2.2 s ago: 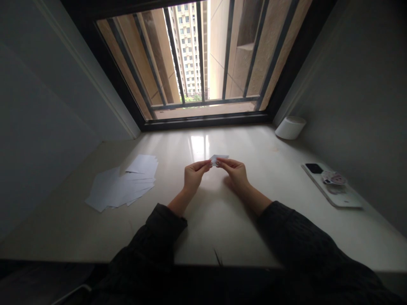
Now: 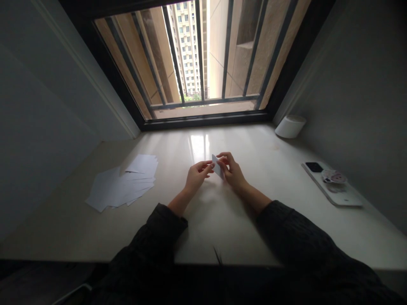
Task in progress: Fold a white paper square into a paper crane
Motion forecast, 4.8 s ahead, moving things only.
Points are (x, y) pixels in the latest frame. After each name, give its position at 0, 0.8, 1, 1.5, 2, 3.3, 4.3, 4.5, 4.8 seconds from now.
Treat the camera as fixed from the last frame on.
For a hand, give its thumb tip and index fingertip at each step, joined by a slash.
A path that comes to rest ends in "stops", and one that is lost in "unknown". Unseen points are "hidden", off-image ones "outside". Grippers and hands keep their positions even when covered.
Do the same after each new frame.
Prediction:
folded white origami paper: (217, 166) (210, 162) stops
left hand: (214, 165)/(213, 163) (211, 163)/(209, 157) (212, 164)/(212, 161) (210, 164)/(210, 163) (210, 164)/(209, 163) (210, 165)/(208, 162) (211, 165)/(208, 163) (210, 164)/(205, 164) (210, 164)/(201, 166)

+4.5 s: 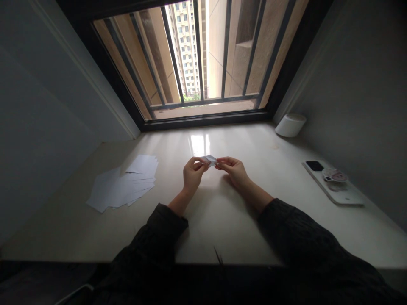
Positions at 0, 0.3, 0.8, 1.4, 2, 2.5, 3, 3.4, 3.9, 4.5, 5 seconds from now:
left hand: (210, 163)/(205, 164) (210, 163)/(202, 165) (207, 161)/(198, 165) (210, 163)/(200, 151) (209, 162)/(209, 162) (203, 159)/(206, 162) (205, 160)/(196, 150) (211, 164)/(209, 157) stops
right hand: (218, 164)/(218, 161) (217, 163)/(218, 157) (218, 163)/(216, 156) (216, 163)/(214, 163) (214, 164)/(214, 166) (213, 165)/(214, 168) (217, 162)/(217, 159) stops

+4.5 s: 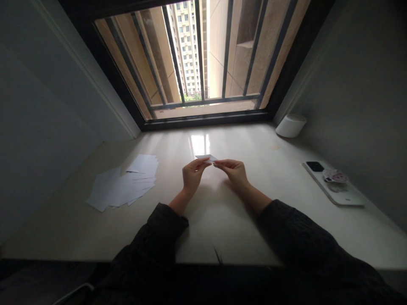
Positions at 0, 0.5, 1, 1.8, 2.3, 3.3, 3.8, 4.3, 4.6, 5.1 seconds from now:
folded white origami paper: (209, 158) (208, 158) (209, 158) (210, 158) (212, 160) (209, 166) (214, 160) stops

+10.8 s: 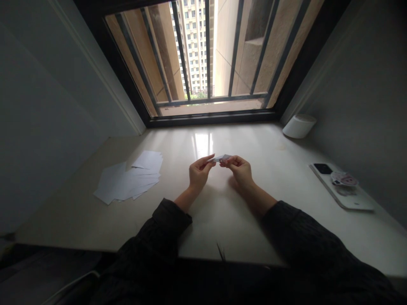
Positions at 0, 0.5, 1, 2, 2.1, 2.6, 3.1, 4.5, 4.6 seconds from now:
left hand: (215, 162)/(213, 155) (217, 162)/(216, 164) (217, 162)/(218, 164) (219, 165)/(219, 168) (218, 164)/(219, 167) (221, 166)/(220, 170) (221, 166)/(221, 170) (217, 164)/(216, 160) (217, 165)/(216, 160)
right hand: (223, 162)/(229, 163) (226, 160)/(231, 162) (227, 158)/(239, 163) (226, 157)/(231, 155) (226, 157)/(230, 152) (222, 159)/(221, 161) (221, 160)/(221, 156) (220, 163)/(218, 159) (220, 163)/(217, 159)

